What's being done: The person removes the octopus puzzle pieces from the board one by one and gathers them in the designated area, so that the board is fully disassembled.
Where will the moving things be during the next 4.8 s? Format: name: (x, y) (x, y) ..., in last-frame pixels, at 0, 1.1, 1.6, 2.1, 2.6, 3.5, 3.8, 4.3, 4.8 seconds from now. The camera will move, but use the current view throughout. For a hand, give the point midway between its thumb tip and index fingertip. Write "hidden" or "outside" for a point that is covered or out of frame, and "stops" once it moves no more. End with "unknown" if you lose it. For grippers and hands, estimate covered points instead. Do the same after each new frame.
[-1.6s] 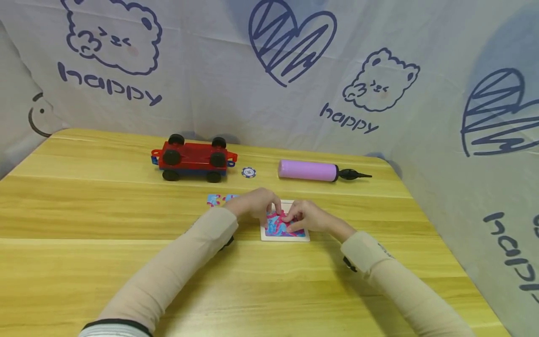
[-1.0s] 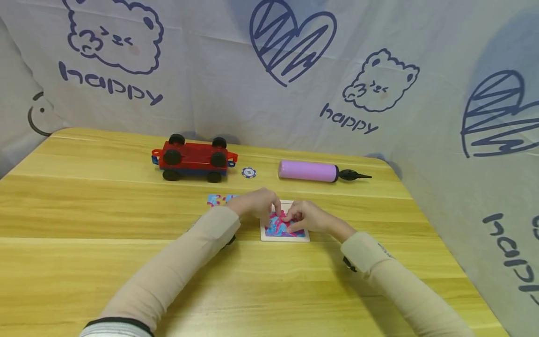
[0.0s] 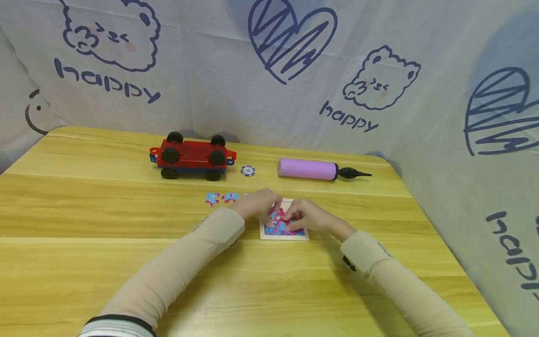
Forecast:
blue puzzle piece with pink stripe: (273, 216) (267, 212) (260, 212) (244, 208) (226, 210) (210, 214) stops
left hand: (273, 218) (266, 203) (258, 202) (244, 199) (228, 201) (211, 205) (209, 204) (219, 200) (240, 198)

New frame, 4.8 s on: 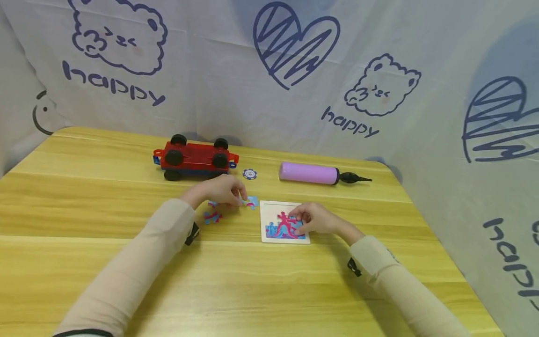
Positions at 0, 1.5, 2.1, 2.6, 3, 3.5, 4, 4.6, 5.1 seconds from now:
left hand: (242, 201) (278, 215) (279, 218) (279, 218) (279, 219) (278, 218) (279, 218) (280, 211) (281, 208)

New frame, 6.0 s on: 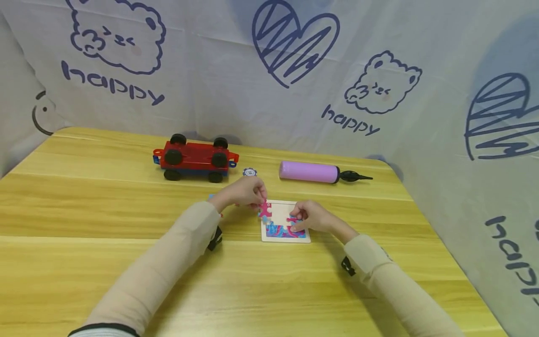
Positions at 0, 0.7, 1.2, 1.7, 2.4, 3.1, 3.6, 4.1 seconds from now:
pink octopus puzzle piece: (265, 212) (245, 210) (234, 211) (229, 214) stops
left hand: (263, 199) (245, 198) (233, 200) (228, 203) (231, 201) (242, 202) (256, 204) (277, 209)

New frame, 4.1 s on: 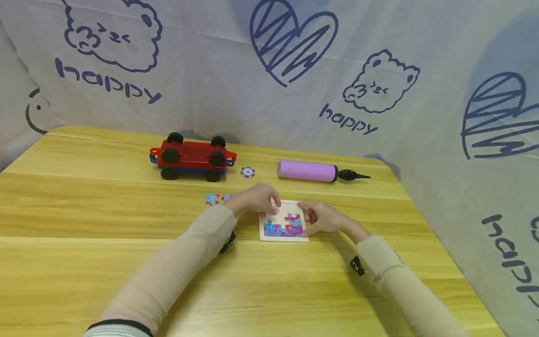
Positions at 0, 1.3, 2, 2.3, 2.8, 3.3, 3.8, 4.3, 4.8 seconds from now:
blue puzzle piece with pink curve: (295, 220) (295, 220) (296, 219) (296, 218) (296, 216) (289, 214) (277, 209) (263, 209) (252, 210)
left hand: (275, 209) (289, 219) (292, 217) (290, 213) (291, 211) (284, 207) (273, 202) (260, 201) (250, 203)

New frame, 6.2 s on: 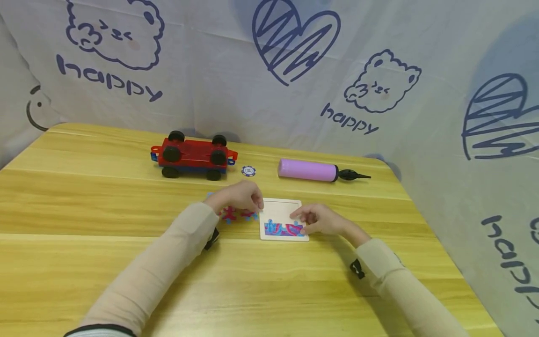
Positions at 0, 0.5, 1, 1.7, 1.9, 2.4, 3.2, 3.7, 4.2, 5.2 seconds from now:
blue and purple corner puzzle piece: (270, 228) (270, 228) (270, 228) (271, 228) (272, 227) (272, 227) (271, 224) (261, 221) (246, 218) (215, 223)
left hand: (258, 208) (266, 215) (268, 221) (267, 224) (266, 224) (267, 223) (269, 214) (261, 210) (247, 207) (217, 211)

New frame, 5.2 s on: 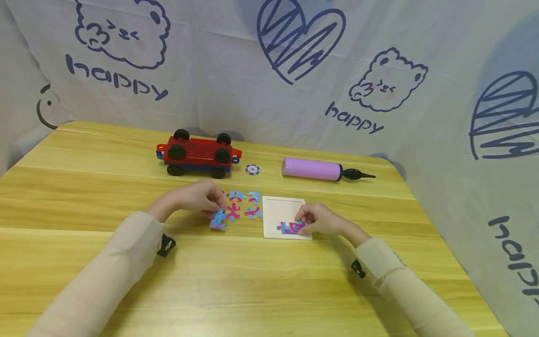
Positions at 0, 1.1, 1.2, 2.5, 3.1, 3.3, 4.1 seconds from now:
blue and purple corner puzzle piece: (219, 221) (211, 232) (211, 232) (211, 232) hidden hidden hidden
left hand: (221, 208) (215, 217) (214, 216) (249, 210) (269, 213) (275, 214) (280, 223)

